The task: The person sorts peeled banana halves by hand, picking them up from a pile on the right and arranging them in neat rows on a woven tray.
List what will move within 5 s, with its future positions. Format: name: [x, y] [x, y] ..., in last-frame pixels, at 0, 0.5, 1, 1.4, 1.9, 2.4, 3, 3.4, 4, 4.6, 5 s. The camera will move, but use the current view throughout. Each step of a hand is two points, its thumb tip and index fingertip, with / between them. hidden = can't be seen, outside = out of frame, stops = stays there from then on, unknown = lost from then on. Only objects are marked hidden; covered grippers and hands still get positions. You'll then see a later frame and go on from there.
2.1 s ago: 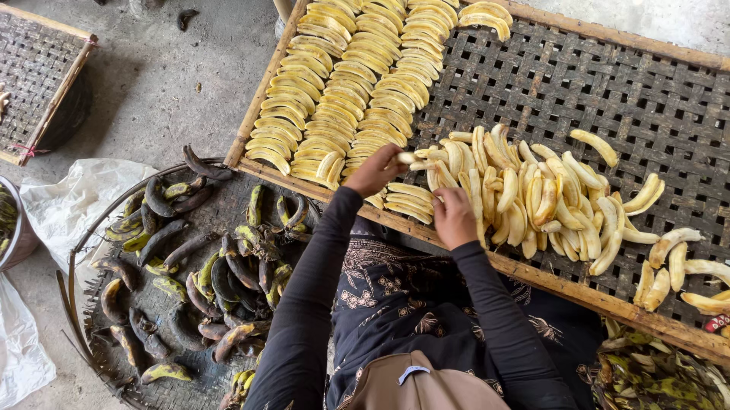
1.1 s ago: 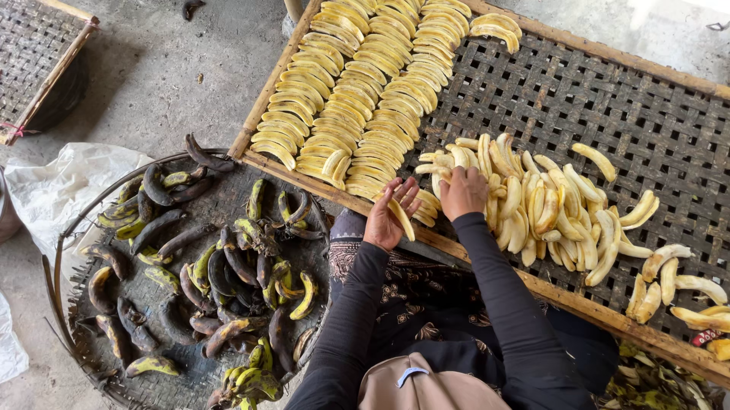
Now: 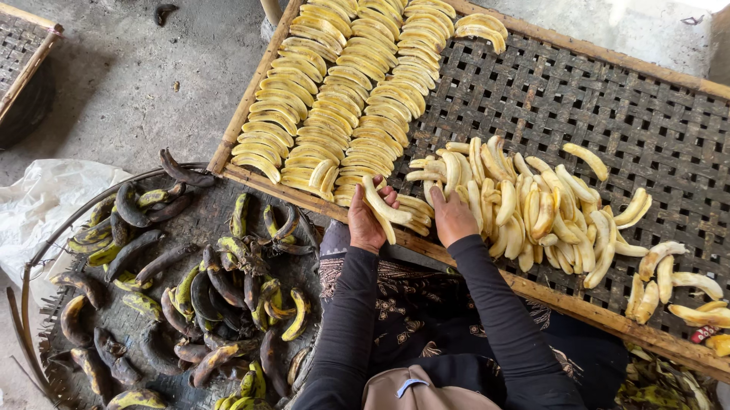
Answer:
handful of peeled banana halves: [383, 208] [393, 201] [379, 195] [366, 190] [356, 189] stops
curved peeled banana: hidden hidden hidden [419, 137] [356, 138] stops
long pale peeled banana: hidden hidden hidden hidden hidden [423, 144] [369, 123] stops
short banana piece: hidden hidden hidden hidden hidden hidden hidden hidden hidden [340, 124] [324, 121]
slender peeled banana: hidden hidden hidden hidden hidden hidden hidden hidden [422, 179] [355, 131] [331, 153]
left hand: [356, 185]/[379, 178] [361, 181]/[393, 176] [348, 179]/[370, 169] [327, 184]/[353, 166] [313, 191]/[336, 170] stops
right hand: [441, 206]/[437, 187] [404, 199]/[407, 181] [441, 180]/[464, 160] [424, 151]/[431, 140] [435, 172]/[441, 146] [428, 157]/[438, 145] [437, 187]/[441, 163] [446, 174]/[434, 152] [440, 183]/[419, 170] [352, 147]/[357, 118] [416, 182]/[422, 158]

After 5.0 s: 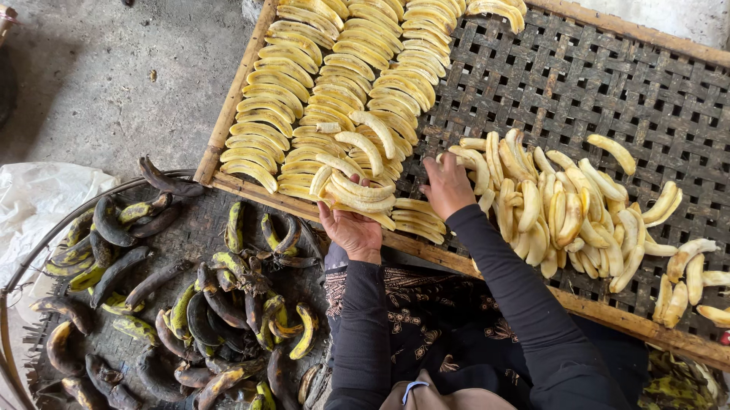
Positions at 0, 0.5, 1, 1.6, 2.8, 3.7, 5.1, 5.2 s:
handful of peeled banana halves: [359, 196] [359, 196] [360, 196] [359, 197] [367, 197] [381, 205] [384, 210] [387, 213]
split peeled banana: hidden [426, 180] [425, 192] [411, 193] [417, 187] hidden hidden hidden
left hand: [317, 204]/[339, 178] [316, 205]/[339, 177] [315, 204]/[338, 176] [315, 204]/[338, 178] [322, 199]/[346, 172] [370, 190]/[362, 179] [372, 194]/[368, 180] [371, 192]/[375, 176]
right hand: [425, 186]/[431, 160] [417, 192]/[421, 172] [440, 197]/[444, 191] [412, 199]/[416, 185] [419, 195]/[425, 187] [388, 197]/[388, 182] [392, 213]/[389, 180] [405, 195]/[402, 171]

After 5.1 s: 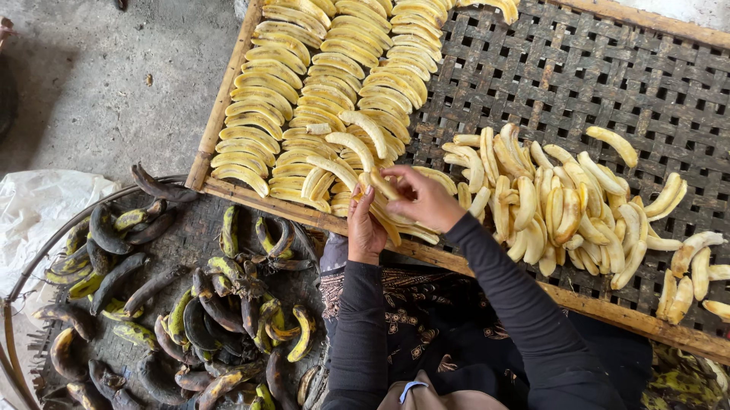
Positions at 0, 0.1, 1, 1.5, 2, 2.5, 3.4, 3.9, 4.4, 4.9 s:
split peeled banana: hidden hidden hidden hidden hidden [486, 149] [429, 145] [426, 148] [417, 147] [428, 151]
right hand: [389, 208]/[385, 175] [402, 189]/[398, 165] [440, 166]/[440, 159] [450, 165]/[454, 152] [441, 163]/[434, 155] [470, 157]/[485, 138] [439, 151]/[447, 141] [433, 164]/[442, 146] [420, 159]/[426, 142] [442, 133]/[450, 126]

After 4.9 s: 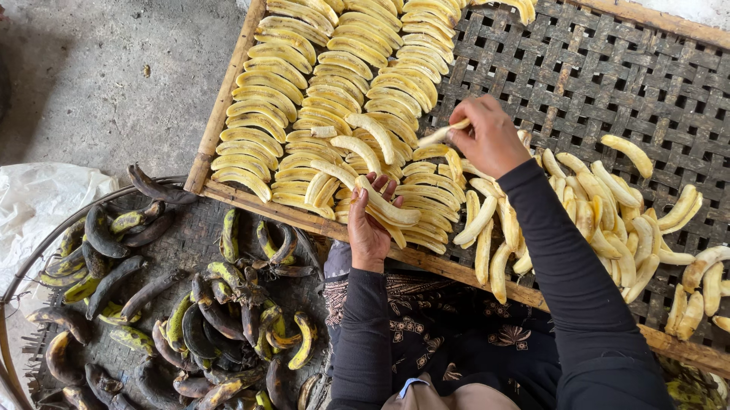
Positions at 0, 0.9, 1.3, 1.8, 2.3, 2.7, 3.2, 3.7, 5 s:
thin yellow banana half: [443, 132] [449, 137] [449, 137] [449, 137] [449, 137] [449, 137] [450, 146] [454, 137] [436, 144]
pale peeled banana: hidden hidden hidden [491, 128] [457, 112] stops
right hand: [451, 136]/[459, 129] [478, 177]/[478, 163] [473, 181]/[473, 159] [489, 135]/[495, 124] [476, 125]/[481, 112] [455, 145]/[467, 134] [464, 168]/[475, 147] [490, 153]/[492, 133] [441, 145]/[452, 140]

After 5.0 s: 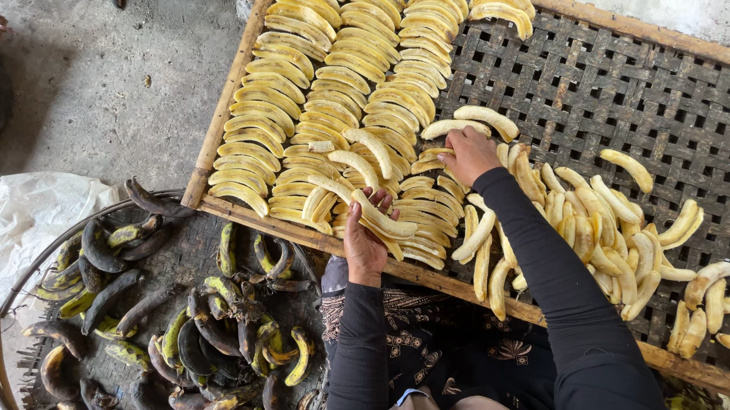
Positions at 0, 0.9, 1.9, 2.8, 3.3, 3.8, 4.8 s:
pale peeled banana: [453, 126] [453, 126] [453, 126] [453, 126] [438, 135] [435, 148] [446, 140]
right hand: [439, 155]/[451, 149] [435, 163]/[441, 155] [441, 158]/[439, 155] [466, 161]/[462, 159] [450, 143]/[450, 126] [441, 160]/[446, 144] [461, 151]/[461, 141]

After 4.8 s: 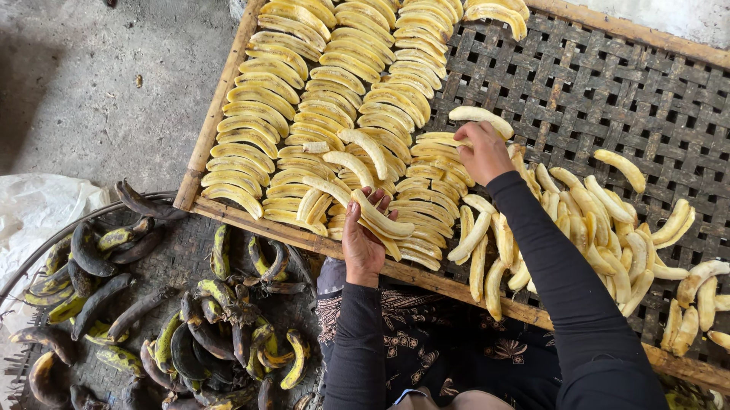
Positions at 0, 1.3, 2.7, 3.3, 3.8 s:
handful of peeled banana halves: [380, 222] [380, 222] [383, 217] [389, 216] [398, 224]
thick curved peeled banana: [484, 115] [454, 106] [465, 122] stops
left hand: [354, 204]/[366, 189] [354, 206]/[365, 192] [363, 204]/[373, 186] [383, 209]/[390, 188] [381, 208]/[386, 201]
right hand: [459, 150]/[459, 140] [457, 119]/[463, 109] [390, 239]/[388, 205] [397, 236]/[394, 194] [415, 212]/[417, 204]

